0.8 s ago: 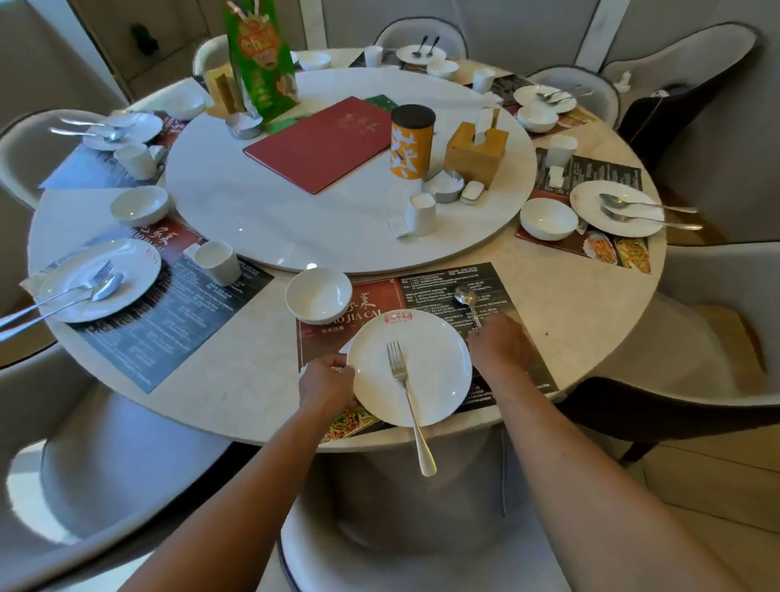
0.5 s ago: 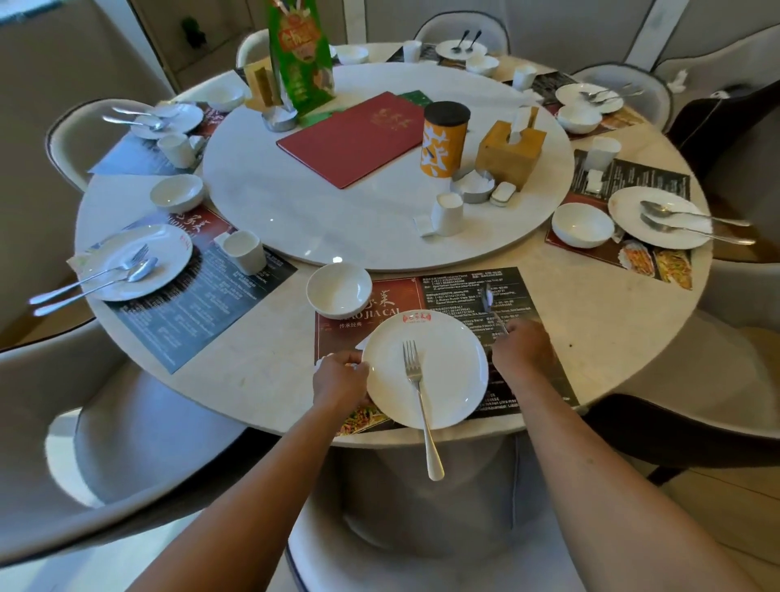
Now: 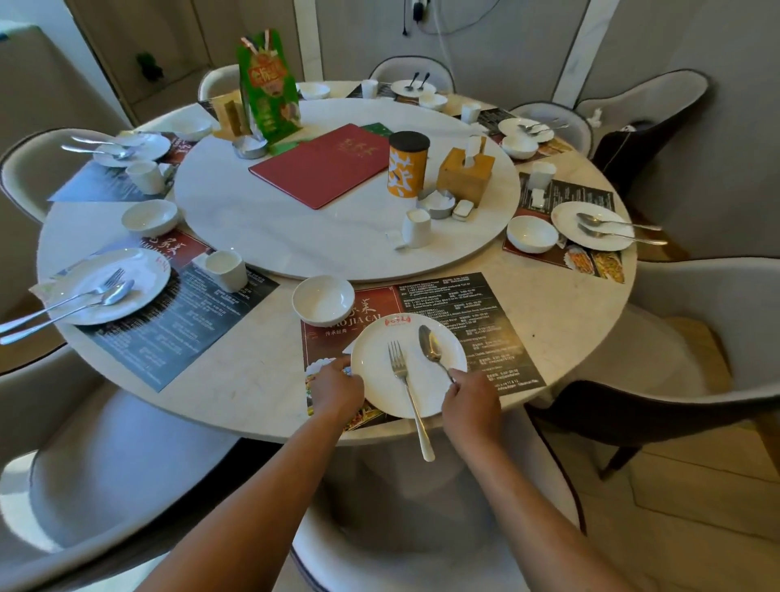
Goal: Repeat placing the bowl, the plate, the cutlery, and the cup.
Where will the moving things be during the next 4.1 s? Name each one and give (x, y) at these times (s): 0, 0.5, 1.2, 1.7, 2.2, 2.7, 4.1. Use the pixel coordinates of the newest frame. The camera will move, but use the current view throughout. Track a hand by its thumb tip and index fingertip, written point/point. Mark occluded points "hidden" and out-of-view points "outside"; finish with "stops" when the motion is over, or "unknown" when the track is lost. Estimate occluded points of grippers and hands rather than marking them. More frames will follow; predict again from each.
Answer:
metal spoon: (439, 360) (430, 378) (419, 393) stops
small white ceramic chopstick rest: (396, 239) (396, 239) (396, 239) (396, 239) (396, 239) (400, 240) (432, 299)
left hand: (350, 376)/(347, 354) (360, 389)/(348, 364) (392, 349)/(380, 331) (467, 305)/(447, 291) (461, 282)/(441, 279) (418, 236)/(403, 236) (429, 301)/(427, 286)
right hand: (459, 382)/(446, 366) (445, 406)/(434, 399) (446, 367)/(451, 360) (493, 324)/(487, 304) (487, 300)/(484, 288) (450, 248)/(443, 245) (473, 299)/(463, 284)

